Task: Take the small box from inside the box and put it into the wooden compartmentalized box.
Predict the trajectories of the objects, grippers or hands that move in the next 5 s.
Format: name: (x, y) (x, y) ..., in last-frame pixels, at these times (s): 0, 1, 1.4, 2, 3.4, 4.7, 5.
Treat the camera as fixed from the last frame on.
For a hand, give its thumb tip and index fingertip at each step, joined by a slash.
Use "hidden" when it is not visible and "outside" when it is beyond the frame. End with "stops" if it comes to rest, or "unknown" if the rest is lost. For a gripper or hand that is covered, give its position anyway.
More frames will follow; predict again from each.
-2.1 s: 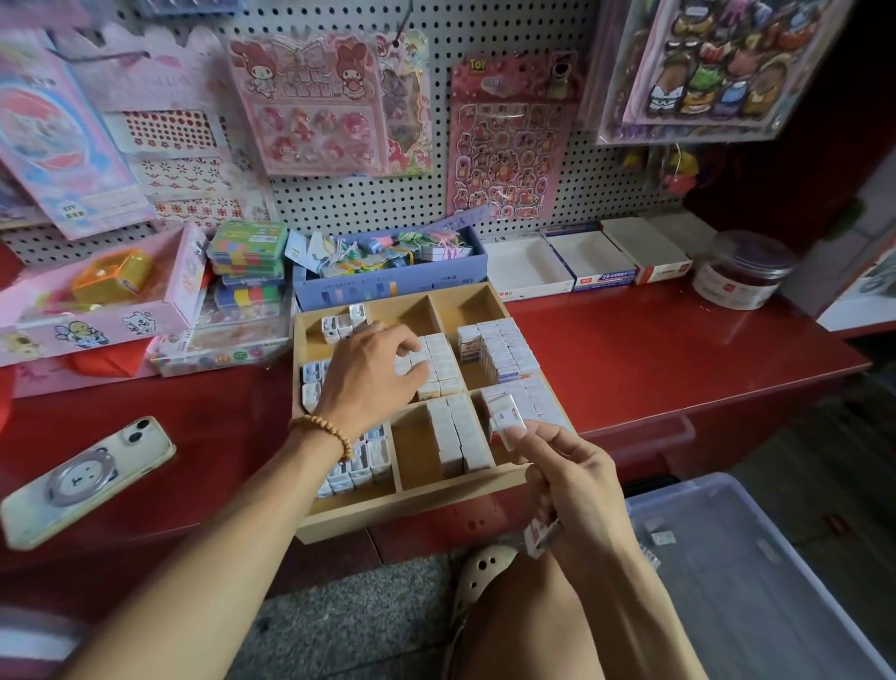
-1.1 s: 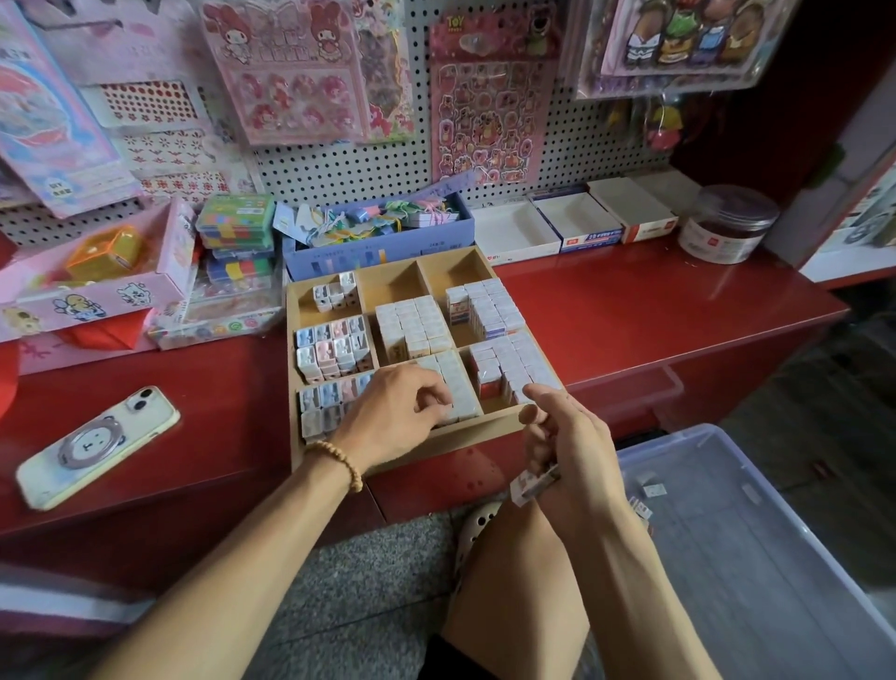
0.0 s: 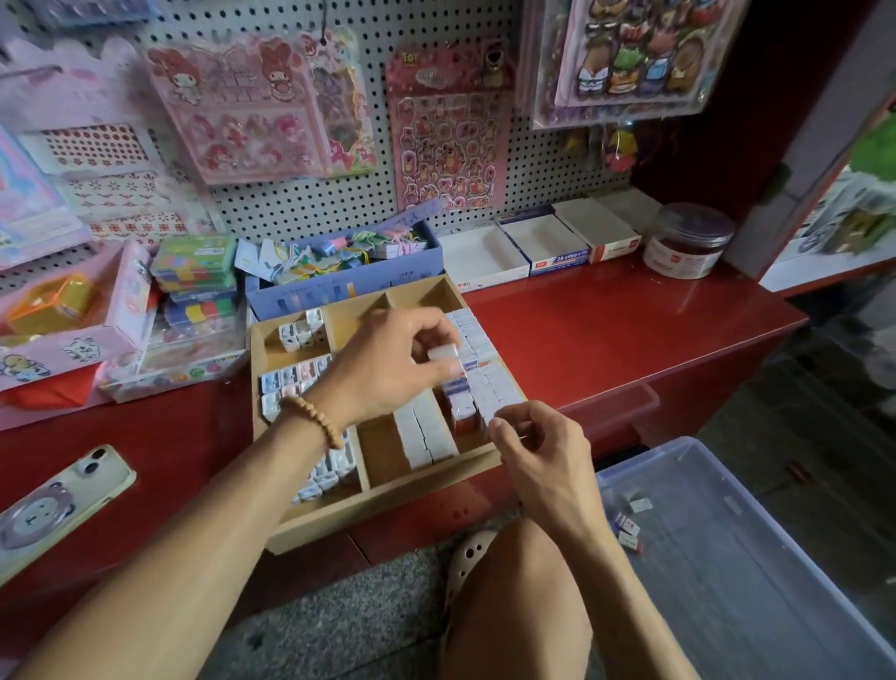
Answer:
small blue and white eraser box: (447, 363) (436, 330) hidden hidden hidden hidden hidden
left hand: (461, 366)/(455, 352) (433, 329)/(435, 319) (496, 345)/(495, 337) (686, 580)/(693, 569) (637, 555)/(633, 542) (634, 553)/(626, 543) (634, 553)/(625, 544)
right hand: (494, 418)/(489, 429) (539, 422)/(533, 414) (583, 435)/(577, 431) (773, 534)/(763, 524) (582, 539)/(585, 537) (584, 544)/(587, 526) (583, 556)/(581, 552)

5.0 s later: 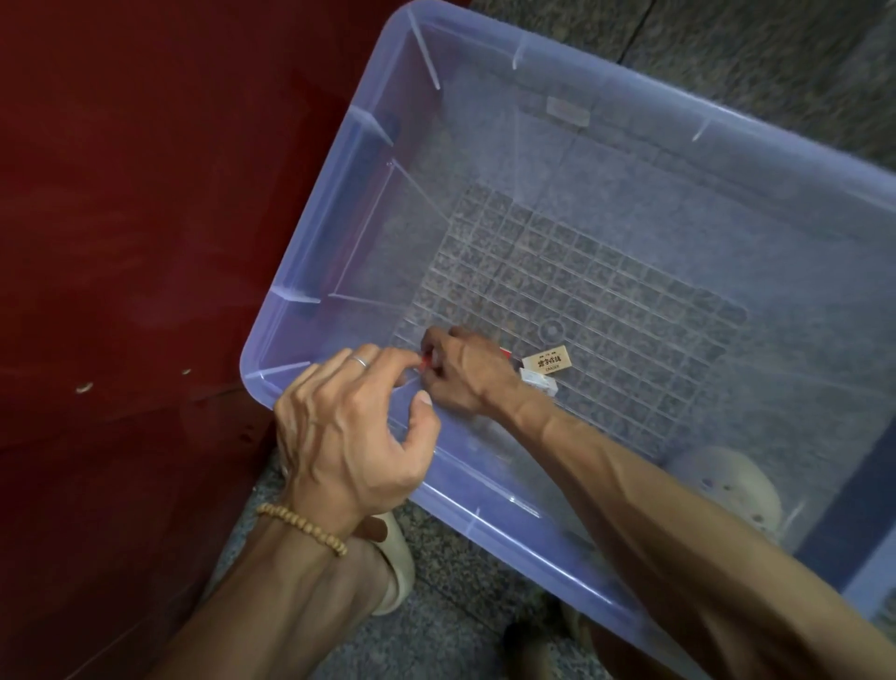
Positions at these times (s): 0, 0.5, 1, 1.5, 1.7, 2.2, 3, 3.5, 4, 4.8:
small blue and white eraser box: hidden hidden hidden (474, 409) (346, 496) hidden hidden hidden hidden hidden
small beige eraser box: hidden (498, 421) (512, 384) (494, 371) (426, 464) hidden hidden hidden hidden hidden
small red and white eraser box: (427, 365) (467, 392) (506, 341) (481, 299) (410, 330) hidden hidden hidden hidden hidden
left hand: (424, 391)/(417, 366) (424, 392)/(417, 367) (422, 392)/(416, 369) (459, 404)/(416, 341) (420, 555)/(355, 388) unknown
right hand: (423, 362)/(425, 350) (460, 406)/(460, 392) (486, 352)/(485, 340) (466, 334)/(451, 279) (368, 399)/(353, 286) unknown

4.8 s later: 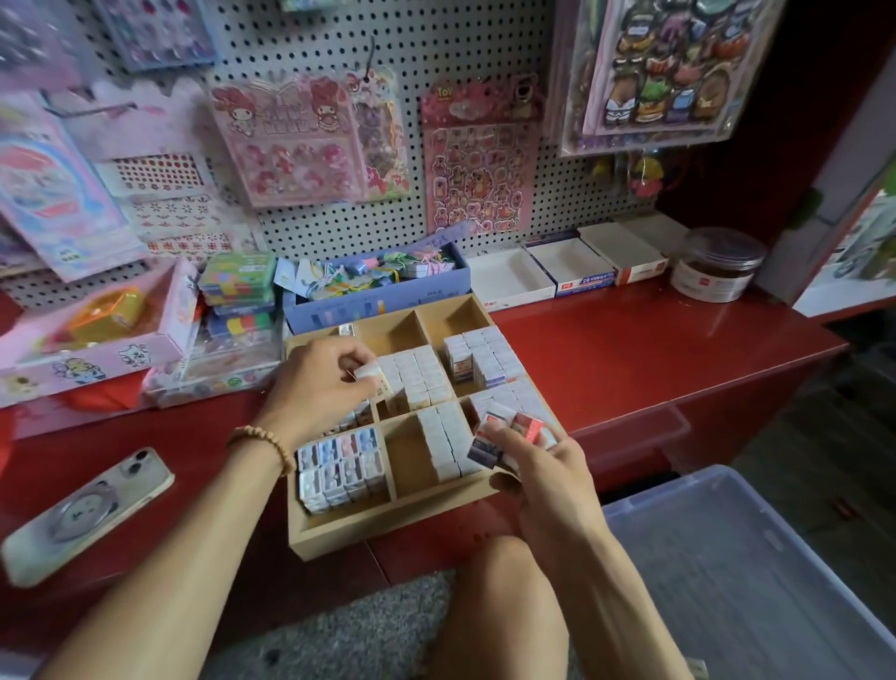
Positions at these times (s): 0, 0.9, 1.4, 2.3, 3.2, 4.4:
small beige eraser box: (371, 377) (397, 379) hidden hidden hidden hidden
small blue and white eraser box: (490, 437) (482, 418) (464, 364) (464, 357) hidden hidden
small red and white eraser box: (526, 429) (533, 431) (557, 418) (541, 418) (512, 431) hidden
small white eraser box: (546, 439) (548, 439) (574, 428) (592, 434) (618, 443) (531, 420)
left hand: (375, 381)/(378, 370) (419, 366)/(420, 369) (469, 374)/(465, 347) (464, 357)/(465, 348) (510, 420)/(531, 404) (527, 436)/(525, 414)
right hand: (481, 425)/(484, 418) (488, 418)/(491, 420) (525, 424)/(519, 402) (542, 421)/(537, 415) (563, 426)/(560, 434) (538, 428)/(544, 420)

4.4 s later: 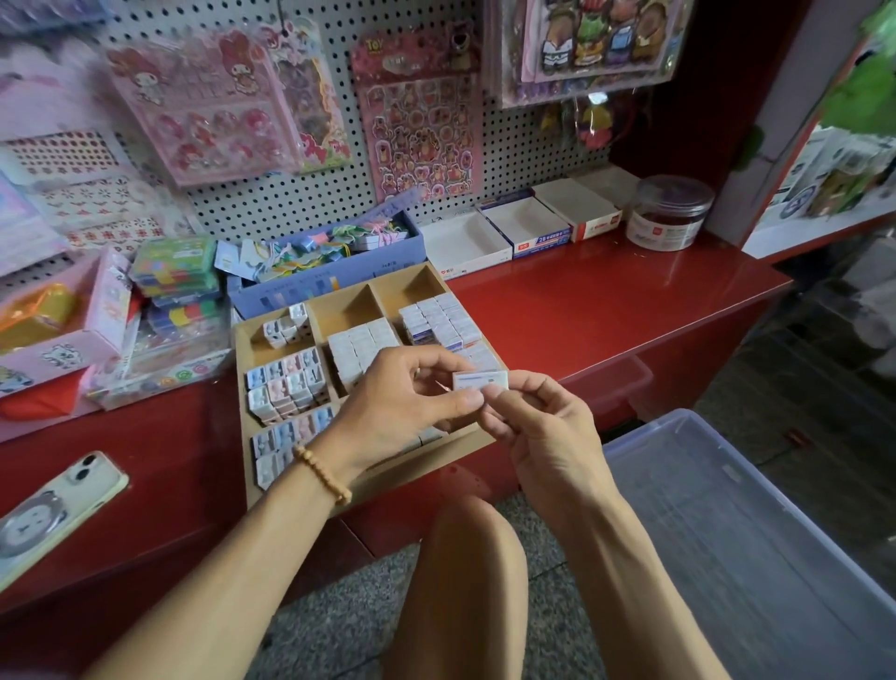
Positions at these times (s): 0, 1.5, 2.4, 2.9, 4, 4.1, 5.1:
small white eraser box: (480, 381) (366, 392) hidden hidden hidden hidden hidden
small red and white eraser box: hidden hidden hidden hidden (648, 607) (647, 606) (681, 458)
small beige eraser box: hidden hidden (660, 591) (660, 591) hidden hidden (779, 473)
left hand: (478, 397)/(475, 377) (370, 395)/(366, 378) (716, 613)/(729, 602) (672, 546)/(672, 533) (648, 534)/(643, 525) (648, 532)/(642, 525) (671, 448)/(682, 441)
right hand: (485, 389)/(493, 380) (509, 427)/(498, 420) (787, 528)/(774, 513) (677, 576)/(684, 573) (631, 620)/(639, 626) (629, 617)/(639, 624) (730, 462)/(743, 474)

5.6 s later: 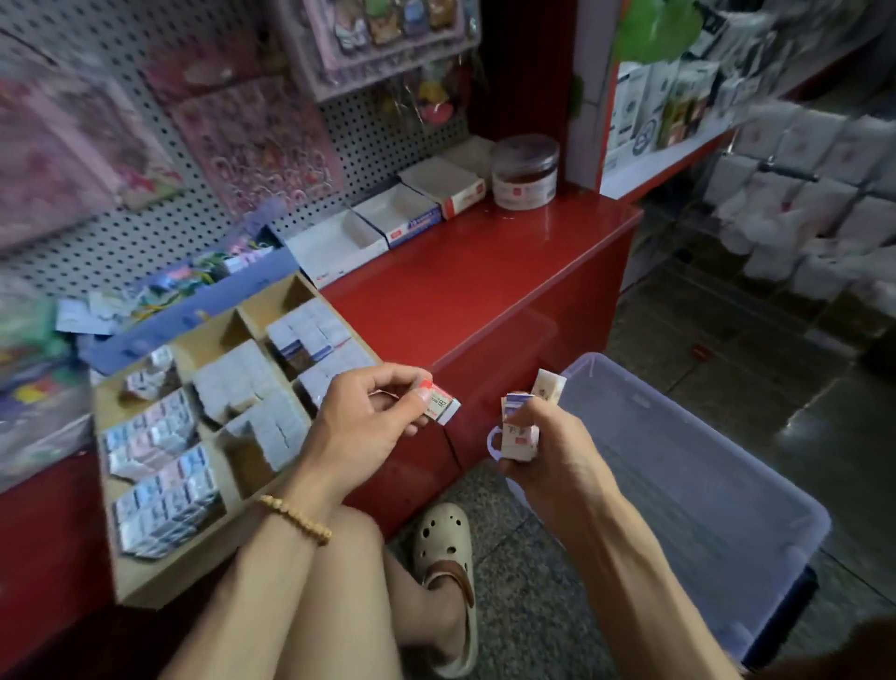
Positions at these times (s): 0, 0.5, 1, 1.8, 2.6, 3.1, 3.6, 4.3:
small red and white eraser box: (438, 402) (314, 391) (325, 403) hidden hidden hidden hidden hidden
small blue and white eraser box: (517, 408) (433, 412) (419, 407) (349, 370) (287, 340) hidden hidden hidden
small beige eraser box: (518, 442) (430, 450) (417, 444) (355, 408) (388, 365) (346, 366) (182, 370) (212, 407)
small beige eraser box: (547, 388) (473, 400) (459, 395) (392, 353) (424, 337) (383, 337) (288, 342) (293, 371)
small white eraser box: hidden (457, 432) (443, 427) (379, 382) (413, 389) (377, 392) (279, 396) (312, 421)
left hand: (424, 393)/(434, 384) (315, 382)/(314, 370) (328, 392)/(323, 384) (343, 399)/(351, 354) (290, 346)/(296, 329) (292, 320)/(295, 328) (176, 367)/(185, 347) (222, 417)/(218, 409)
right hand: (505, 421)/(507, 409) (416, 421)/(413, 420) (402, 417)/(399, 417) (328, 378)/(340, 383) (384, 341)/(382, 358) (349, 360)/(341, 355) (246, 353)/(264, 356) (276, 380)/(283, 394)

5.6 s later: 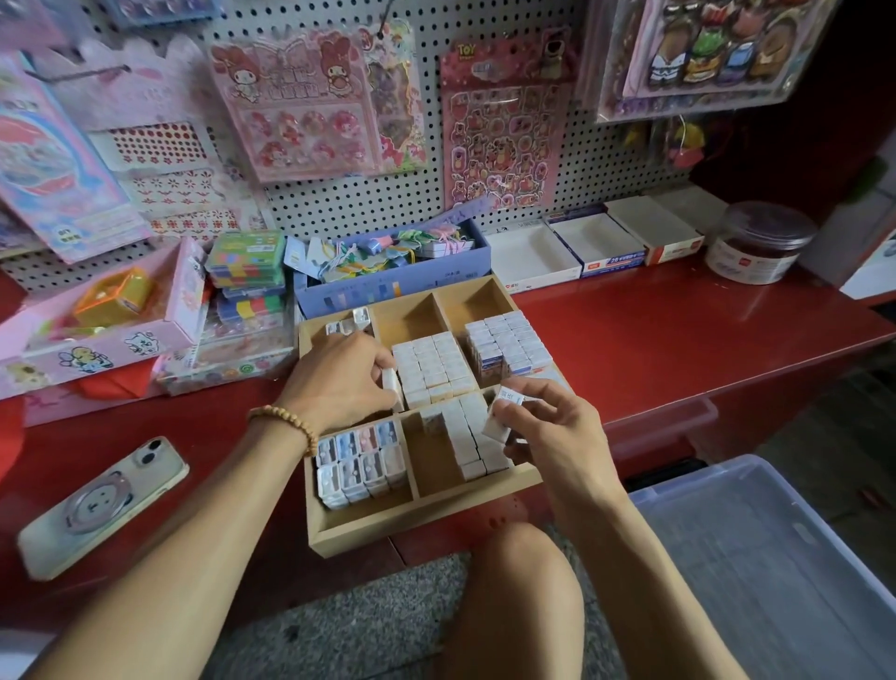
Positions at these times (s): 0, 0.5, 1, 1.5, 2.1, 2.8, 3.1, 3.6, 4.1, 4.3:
small white eraser box: (501, 415) (492, 414) (477, 406) (434, 404) (439, 420) (457, 434) (467, 441) hidden hidden hidden
left hand: (397, 393)/(391, 379) (409, 409)/(403, 393) (427, 381)/(423, 387) (449, 412)/(451, 384) (437, 419)/(447, 409) (478, 423)/(479, 413) (654, 553)/(666, 541) (799, 666)/(811, 658) (692, 576)/(683, 562) (693, 571)/(684, 560)
right hand: (496, 400)/(496, 389) (489, 404)/(500, 394) (484, 401)/(497, 401) (512, 428)/(506, 430) (601, 483)/(594, 470) (646, 491)/(637, 480) (779, 540)/(768, 522) (855, 626)/(841, 612) (668, 648)/(685, 617) (653, 630)/(662, 595)

